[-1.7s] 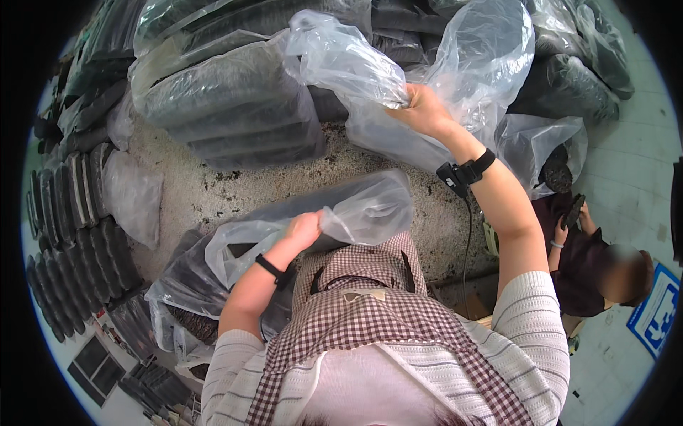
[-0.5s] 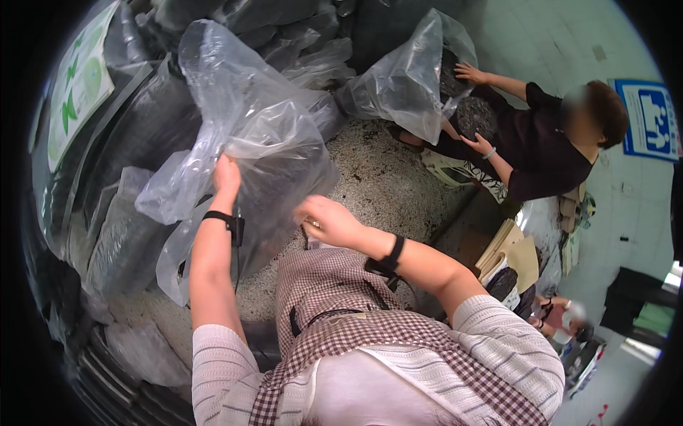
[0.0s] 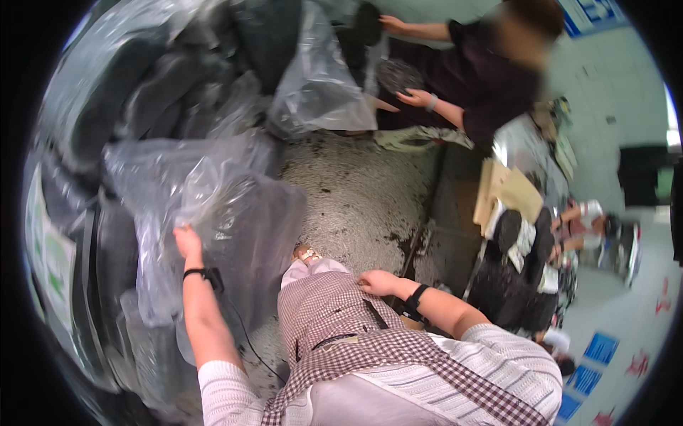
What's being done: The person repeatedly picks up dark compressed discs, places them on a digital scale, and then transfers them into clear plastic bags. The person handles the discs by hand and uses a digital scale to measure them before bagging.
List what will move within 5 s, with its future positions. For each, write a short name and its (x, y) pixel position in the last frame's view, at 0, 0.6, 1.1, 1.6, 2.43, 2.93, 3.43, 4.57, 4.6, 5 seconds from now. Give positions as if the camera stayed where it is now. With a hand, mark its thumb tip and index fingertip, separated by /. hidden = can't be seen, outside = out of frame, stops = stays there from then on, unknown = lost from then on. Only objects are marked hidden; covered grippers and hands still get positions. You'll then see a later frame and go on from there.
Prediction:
large clear plastic bag with dark contents: (240, 229) (231, 236) (180, 167) stops
crumpled clear plastic bag: (155, 181) (161, 177) (173, 167) hidden hidden hidden hidden hidden hidden hidden
stack of dark discs: hidden hidden hidden (350, 79) (327, 71) (333, 69) (334, 80) (314, 102) (312, 103) (314, 111)
left hand: (187, 224)/(181, 231) (196, 236)/(172, 233) (260, 177)/(237, 160) (335, 82)/(329, 81) (295, 61)/(278, 67) (327, 61)/(311, 61) (328, 82)/(327, 73) (286, 131)/(285, 127) (285, 133)/(284, 129) (285, 147)/(284, 147)
right hand: (364, 288)/(363, 281) (465, 267)/(473, 259) (422, 249)/(422, 243) (363, 94)/(368, 99) (346, 77)/(357, 61) (353, 58)/(365, 49) (363, 83)/(352, 71) (331, 89)/(330, 84) (328, 88)/(328, 83) (326, 97)/(333, 87)

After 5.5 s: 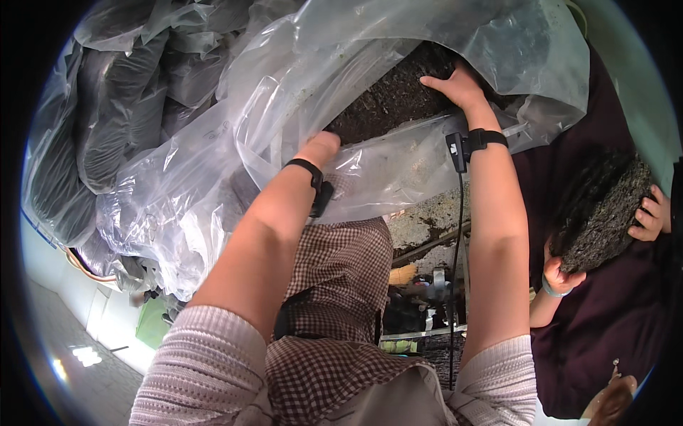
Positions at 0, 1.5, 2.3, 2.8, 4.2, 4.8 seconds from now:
stack of dark discs: (390, 98) (350, 246) (380, 412) (332, 402) (358, 380) (335, 392)
left hand: (332, 144)/(325, 141) (310, 98)/(326, 85) (389, 367)/(395, 343) (362, 368)/(361, 356) (372, 368)/(377, 361) (338, 383)/(352, 377)
right hand: (420, 81)/(444, 55) (320, 335)/(320, 343) (347, 422)/outside (304, 393)/(307, 395) (349, 379)/(347, 372) (314, 379)/(314, 372)

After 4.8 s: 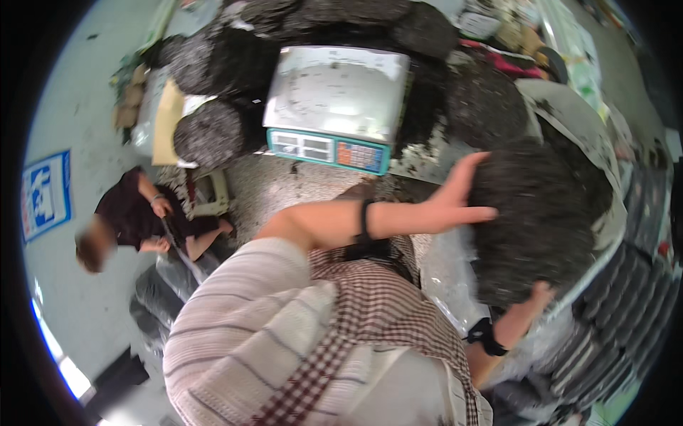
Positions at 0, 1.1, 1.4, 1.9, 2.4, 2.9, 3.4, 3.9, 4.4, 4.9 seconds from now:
stack of dark discs: (528, 218) (434, 164) stops
dark compressed disc: (197, 62) (197, 62) (197, 62) (197, 62) (212, 61) (259, 59) (320, 112) (355, 110) (326, 97) (333, 98)
dark compressed disc: hidden hidden hidden (449, 161) (517, 161) (384, 117) (321, 117) (355, 114) (326, 100) (332, 102)
left hand: (489, 211)/(483, 151) (331, 179)/(333, 174) (237, 149)/(212, 123) (218, 98)/(199, 78) (197, 65)/(194, 50) (216, 81)/(222, 64) (275, 102)/(288, 97) (314, 118)/(312, 115) (266, 158)/(264, 153) (276, 103)/(275, 93)
right hand: (537, 271)/(547, 254) (424, 199)/(441, 159) (428, 194)/(445, 155) (434, 190)/(454, 163) (517, 200)/(530, 188) (410, 122)/(392, 103) (344, 121)/(359, 98) (367, 118)/(396, 117) (329, 140)/(311, 113) (403, 125)/(414, 129)

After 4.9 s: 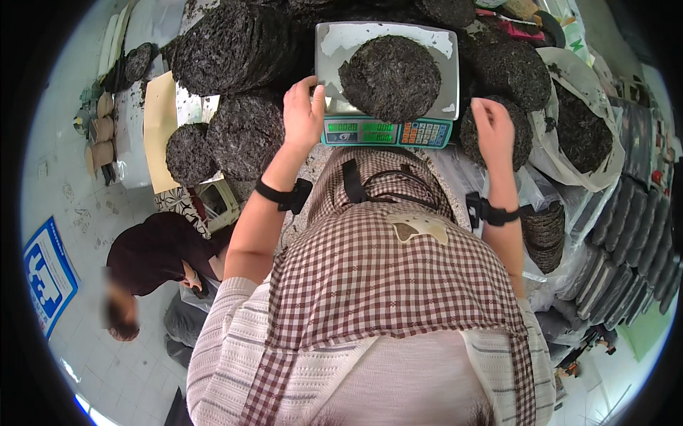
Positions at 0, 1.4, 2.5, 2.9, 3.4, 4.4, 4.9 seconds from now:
dark compressed disc: hidden (215, 44) (144, 35) (194, 35) (227, 43) hidden hidden
dark compressed disc: hidden (498, 137) (530, 73) (499, 76) (430, 56) (444, 63) (485, 71)
dark compressed disc: hidden hidden hidden hidden hidden (216, 32) outside
left hand: (323, 89)/(314, 78) (226, 95)/(191, 42) (122, 72)/(109, 79) (148, 77)/(143, 66) (257, 65)/(221, 33) (216, 27)/(209, 25) (242, 48)/(253, 13)
right hand: (471, 102)/(474, 104) (563, 170)/(562, 168) (564, 96)/(554, 83) (530, 81)/(509, 65) (477, 58)/(460, 47) (487, 74)/(477, 59) (519, 82)/(501, 64)

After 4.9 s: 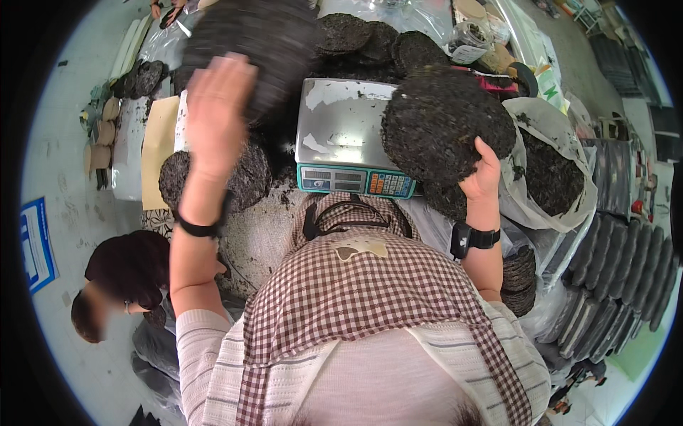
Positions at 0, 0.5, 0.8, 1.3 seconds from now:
dark compressed disc: (446, 126) (364, 133) stops
dark compressed disc: (251, 53) (363, 134) stops
left hand: (240, 94)/(252, 66) (308, 138)/(307, 134) (327, 127)/(325, 124) (367, 115)/(369, 108)
right hand: (474, 133)/(459, 118) (388, 130)/(383, 127) (384, 129)/(384, 125) (380, 130)/(383, 126)

